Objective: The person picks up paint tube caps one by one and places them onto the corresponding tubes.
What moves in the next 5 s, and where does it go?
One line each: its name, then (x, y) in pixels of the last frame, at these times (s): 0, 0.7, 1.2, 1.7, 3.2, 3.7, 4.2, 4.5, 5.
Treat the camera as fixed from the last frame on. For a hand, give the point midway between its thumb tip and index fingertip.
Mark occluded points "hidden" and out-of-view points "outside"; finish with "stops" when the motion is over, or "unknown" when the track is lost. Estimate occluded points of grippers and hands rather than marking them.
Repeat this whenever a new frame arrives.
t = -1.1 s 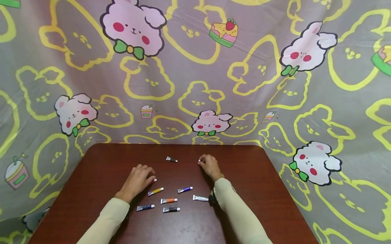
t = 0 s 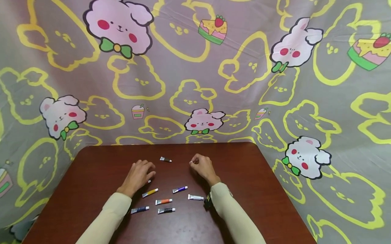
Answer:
dark green paint tube: (166, 159) (166, 159) (166, 159) (166, 159) (167, 160) (167, 162) (168, 164) (169, 164) (170, 169)
small white tube cap: (191, 163) (187, 168) (185, 171) (183, 173) (183, 176) (183, 174) stops
left hand: (154, 171) (157, 167) (159, 166) (159, 164) (165, 161) (165, 162) (165, 164) (166, 164) (168, 170)
right hand: (191, 164) (187, 169) (184, 172) (182, 175) (182, 178) (182, 176) (180, 176) stops

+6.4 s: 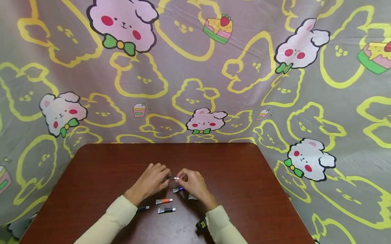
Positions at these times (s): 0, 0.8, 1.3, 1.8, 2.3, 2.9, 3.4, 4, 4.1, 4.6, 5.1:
left hand: (168, 180) (167, 182) (169, 181) (169, 182) (171, 182) (170, 182) (171, 182) (175, 181) (175, 182) (174, 178) (175, 175)
right hand: (176, 180) (174, 181) (177, 179) (176, 182) (179, 182) (177, 182) (178, 181) (182, 180) (183, 181) (189, 181) (196, 181)

